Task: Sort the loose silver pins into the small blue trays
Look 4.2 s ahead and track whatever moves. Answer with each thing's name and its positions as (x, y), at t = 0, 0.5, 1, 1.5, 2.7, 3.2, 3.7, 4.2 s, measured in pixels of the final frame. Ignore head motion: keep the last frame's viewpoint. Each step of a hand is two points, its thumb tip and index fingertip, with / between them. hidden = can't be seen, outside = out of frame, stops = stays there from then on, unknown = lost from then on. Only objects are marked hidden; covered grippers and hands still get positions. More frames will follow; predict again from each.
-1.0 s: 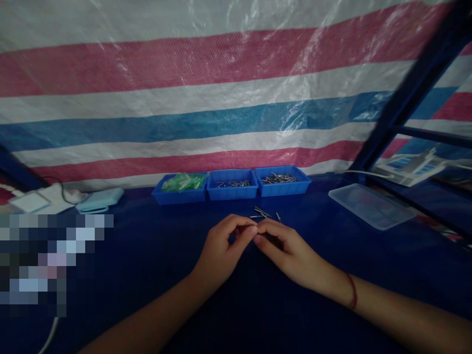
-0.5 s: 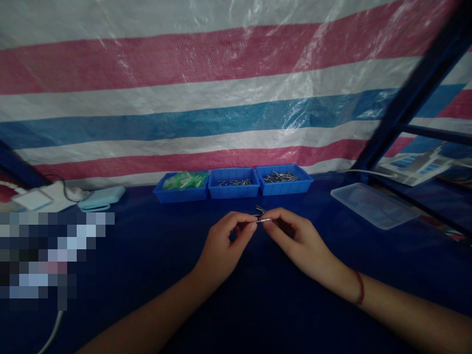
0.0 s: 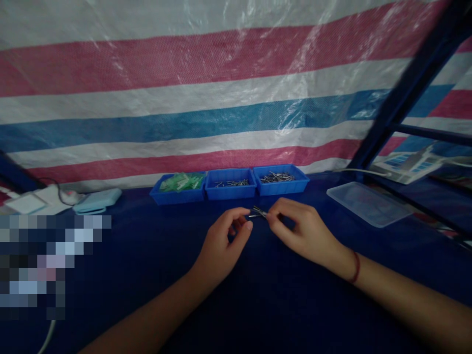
silver pin: hidden hidden (260, 222) (259, 218) (262, 197) hidden hidden hidden
left hand: (248, 224)/(251, 216) (254, 226)/(260, 220) (251, 220)/(258, 219) (256, 219)/(263, 219) (255, 218)/(252, 210) (249, 213)/(252, 210) (227, 200)/(233, 199) (223, 230)/(232, 228)
right hand: (271, 213)/(274, 224) (292, 179)/(291, 176) (281, 194)/(277, 190) (264, 217)/(260, 215) (272, 204)/(269, 207) (276, 226)/(276, 196) (233, 243)/(226, 219) (237, 246)/(234, 245)

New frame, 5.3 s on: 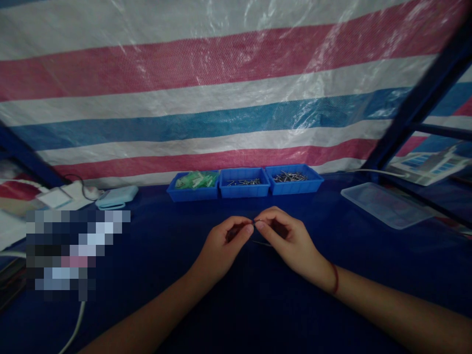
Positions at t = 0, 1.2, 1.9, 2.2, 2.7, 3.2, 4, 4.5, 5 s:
silver pin: (254, 222) (281, 180) hidden hidden hidden hidden hidden hidden hidden
left hand: (251, 227)/(254, 226) (247, 225)/(248, 223) (261, 248)/(264, 244) (252, 234)/(254, 236) (249, 231)/(250, 225) (248, 227)/(249, 225) (243, 226)/(248, 219) (243, 230)/(245, 229) (242, 232)/(245, 232)
right hand: (258, 225)/(256, 227) (288, 186)/(284, 191) (284, 192)/(280, 187) (260, 230)/(258, 232) (253, 238)/(248, 240) (256, 233)/(250, 234) (292, 177)/(289, 176) (276, 202)/(270, 193) (266, 217)/(258, 210)

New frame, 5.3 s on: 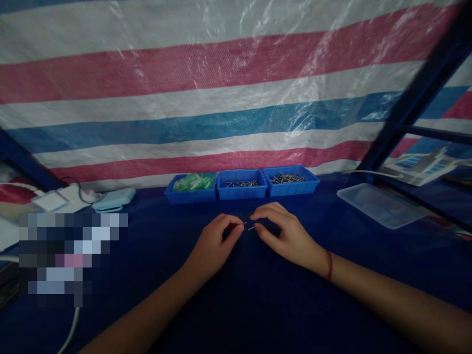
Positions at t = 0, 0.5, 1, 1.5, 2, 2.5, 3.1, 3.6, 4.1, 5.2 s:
silver pin: (245, 222) (249, 229) (247, 227) (281, 172) hidden hidden hidden hidden hidden hidden
left hand: (242, 228)/(245, 230) (250, 234)/(252, 233) (246, 232)/(247, 230) (251, 234)/(255, 226) (249, 233)/(251, 225) (243, 222)/(246, 225) (247, 231)/(251, 230) (251, 234)/(251, 241) (252, 235)/(252, 237) (257, 236)/(258, 236)
right hand: (258, 225)/(252, 222) (256, 229)/(252, 230) (256, 229)/(251, 230) (287, 180)/(283, 185) (281, 193)/(280, 185) (267, 212)/(261, 210) (253, 228)/(249, 227) (253, 230)/(251, 230) (255, 227)/(252, 230) (278, 199)/(274, 198)

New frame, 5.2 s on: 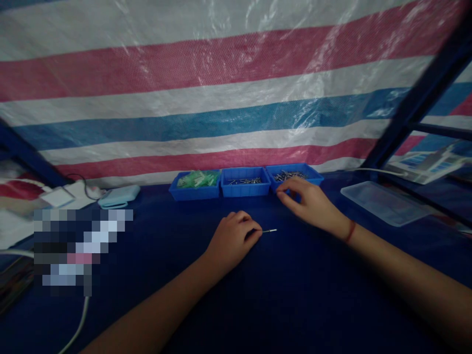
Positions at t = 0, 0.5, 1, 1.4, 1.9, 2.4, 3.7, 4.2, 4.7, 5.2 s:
silver pin: (268, 231) (265, 230) (261, 228) (257, 227) (255, 224) (257, 217) hidden hidden hidden hidden
small blue tray: (195, 186) (195, 186) (195, 186) (195, 186) (195, 186) (195, 186) (195, 186) (195, 186) (197, 186) (194, 219)
bunch of green plastic packets: (198, 180) (198, 180) (198, 180) (198, 180) (198, 180) (198, 180) (198, 180) (198, 180) (200, 180) (197, 211)
left hand: (262, 232)/(262, 232) (256, 227)/(254, 223) (252, 224)/(252, 226) (252, 222)/(252, 225) (250, 221)/(253, 222) (248, 219)/(254, 226) unknown
right hand: (282, 196)/(278, 195) (260, 229)/(256, 232) (255, 231)/(252, 233) (256, 232)/(251, 237) (257, 229)/(253, 232) (263, 221)/(258, 220) (280, 186)/(283, 177) (280, 190)/(280, 180) (280, 194)/(277, 183) (266, 214)/(262, 193)

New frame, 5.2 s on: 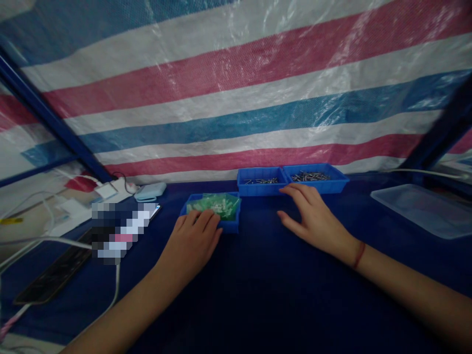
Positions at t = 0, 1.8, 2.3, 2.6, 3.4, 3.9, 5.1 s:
small blue tray: (212, 213) (293, 205) hidden hidden (369, 170) (201, 167) (213, 184)
bunch of green plastic packets: (215, 206) (264, 225) (280, 221) (278, 222) (265, 230) (258, 237) (266, 236)
right hand: (282, 212)/(278, 191) (290, 239)/(290, 179) unknown

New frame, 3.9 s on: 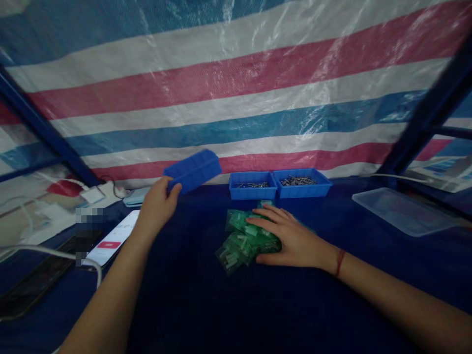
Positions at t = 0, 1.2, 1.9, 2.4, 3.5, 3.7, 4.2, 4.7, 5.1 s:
small blue tray: (192, 171) (205, 188) stops
bunch of green plastic packets: (247, 239) (255, 237) (251, 236) (259, 240) (257, 235) (260, 239) (258, 247) (257, 247) (251, 242)
left hand: (178, 184)/(177, 182) (258, 266)/(243, 198) (249, 224)/(252, 217) (233, 216)/(214, 192) (248, 244)/(246, 199) (264, 268)/(256, 210) (267, 281)/(259, 214) (253, 278)/(252, 217) (258, 278)/(252, 214)
right hand: (260, 264)/(246, 221) (272, 244)/(254, 217) (278, 228)/(265, 216) (276, 234)/(273, 207) (266, 238)/(261, 209) (267, 245)/(261, 209) (263, 258)/(251, 221) (276, 293)/(254, 222) (255, 250)/(254, 211)

